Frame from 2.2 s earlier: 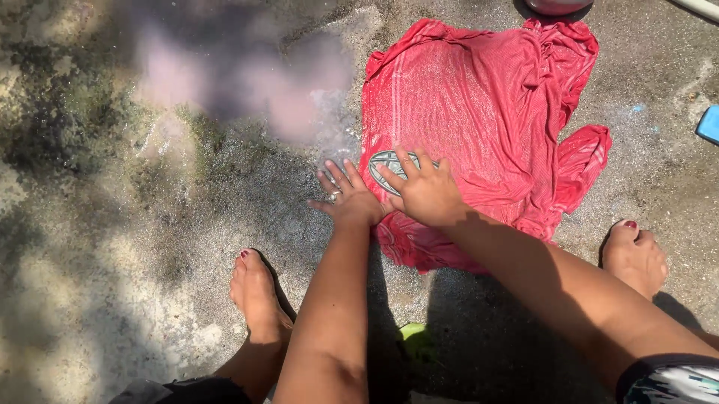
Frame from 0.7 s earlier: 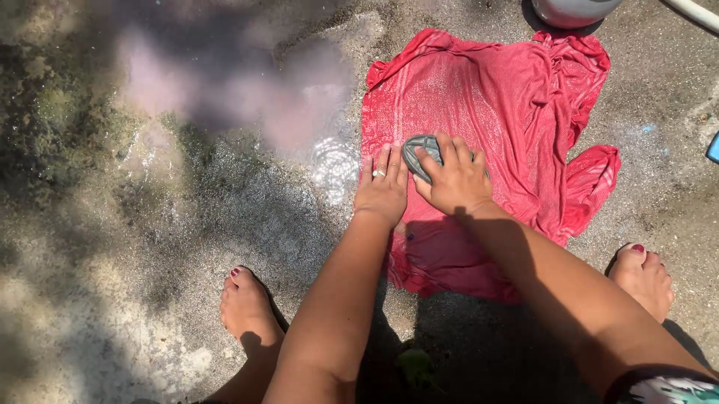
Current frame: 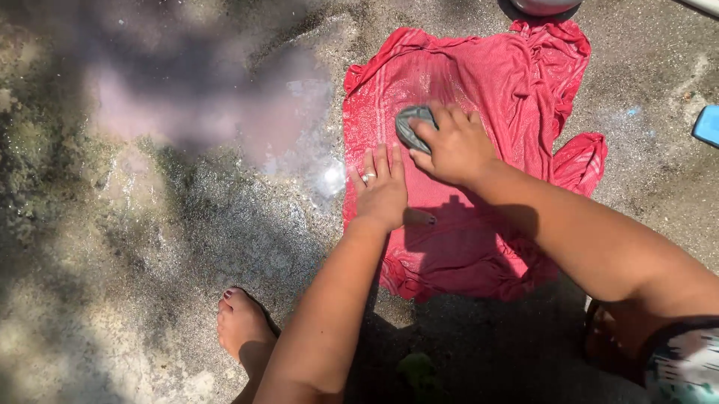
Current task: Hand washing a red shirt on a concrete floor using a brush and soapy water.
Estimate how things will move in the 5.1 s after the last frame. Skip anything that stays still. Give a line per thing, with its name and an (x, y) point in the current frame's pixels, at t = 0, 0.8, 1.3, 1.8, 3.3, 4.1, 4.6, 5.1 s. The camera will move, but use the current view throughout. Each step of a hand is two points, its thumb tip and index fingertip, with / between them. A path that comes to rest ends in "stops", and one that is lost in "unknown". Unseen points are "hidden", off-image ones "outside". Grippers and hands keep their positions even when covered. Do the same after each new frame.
red shirt: (466, 163) (463, 175) (456, 171) (457, 168) (463, 177) (462, 149) (465, 138) (460, 139)
oval grey scrub brush with green bristles: (435, 132) (451, 131) (446, 110) (441, 109) (455, 136) (468, 106) stops
left hand: (420, 230)/(391, 149) (424, 218)/(390, 147) (424, 227)/(384, 150) (423, 223)/(385, 153) (429, 230)/(396, 145) (420, 211)/(399, 166) (406, 181)/(398, 177) (413, 197)/(396, 192)
right hand: (416, 158)/(415, 122) (427, 153)/(431, 117) (425, 134)/(429, 100) (419, 132)/(424, 96) (431, 157)/(431, 121) (456, 214)/(457, 192) (469, 185)/(466, 178) (463, 200)/(461, 190)

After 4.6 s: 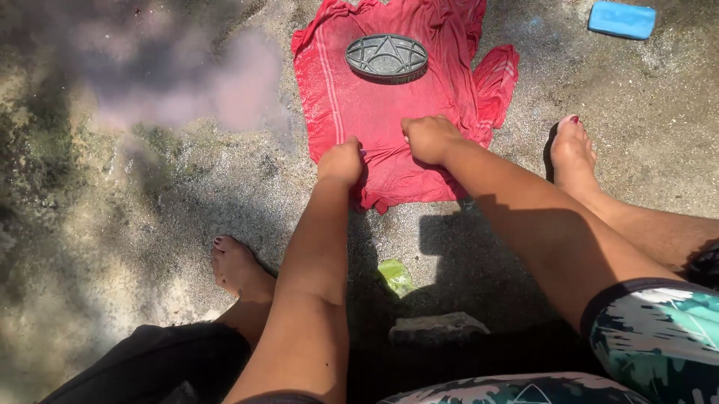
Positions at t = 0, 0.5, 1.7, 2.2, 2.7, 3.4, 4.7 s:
red shirt: (399, 101) (395, 103) (431, 132) (424, 127) (423, 118) (412, 108) (408, 105)
oval grey scrub brush with green bristles: (386, 57) (386, 57) (378, 104) (370, 78) (376, 97) (403, 95) (326, 56)
left hand: (360, 150)/(354, 150) (371, 165)/(357, 165) (315, 94)/(306, 97) (334, 119)/(311, 124) (331, 156)/(332, 157) (328, 149)/(328, 151) (336, 158)/(312, 167)
right hand: (411, 140)/(410, 136) (408, 152)/(407, 146) (375, 149)/(371, 106) (363, 117)/(361, 75) (368, 127)/(373, 83) (403, 73)/(419, 54) (419, 150)/(422, 142)

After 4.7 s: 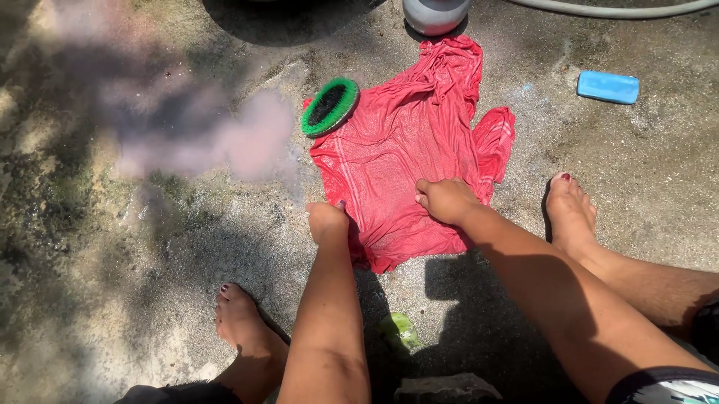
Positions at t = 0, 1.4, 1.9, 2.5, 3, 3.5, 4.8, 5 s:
red shirt: (407, 157) (404, 156) (408, 157) (419, 159) (428, 173) (421, 155) (422, 172) (428, 164)
oval grey scrub brush with green bristles: (330, 107) (330, 107) (330, 107) (330, 107) (332, 96) (376, 145) (346, 96) (369, 131)
left hand: (341, 204)/(318, 212) (328, 200)/(325, 204) (321, 213)/(320, 214) (335, 183)/(323, 174) (357, 152)/(325, 111) (386, 201)/(380, 154) (387, 212)/(343, 180) (389, 214)/(342, 176)
right hand: (417, 197)/(421, 189) (418, 196)/(417, 195) (406, 194)/(410, 191) (396, 180)/(388, 171) (394, 141)/(393, 137) (387, 143)/(385, 137) (350, 156)/(354, 128) (378, 201)/(374, 167)

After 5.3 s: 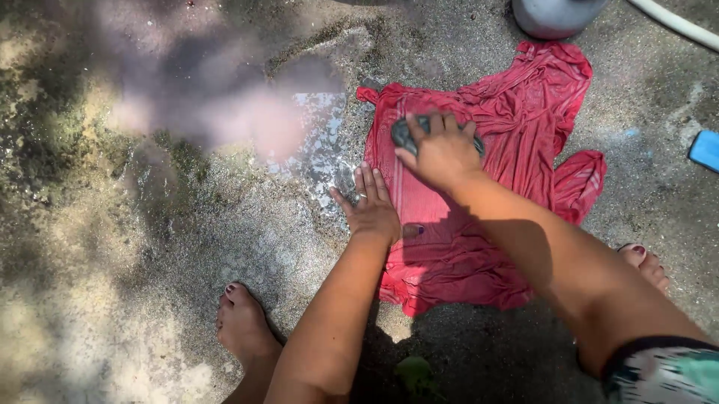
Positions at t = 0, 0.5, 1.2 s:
oval grey scrub brush with green bristles: (438, 137) (449, 178) (440, 114)
left hand: (422, 233)/(373, 172) (413, 247)/(383, 163) (431, 236)/(371, 175)
right hand: (400, 154)/(412, 116) (418, 206)/(419, 165) (398, 139)/(410, 101)

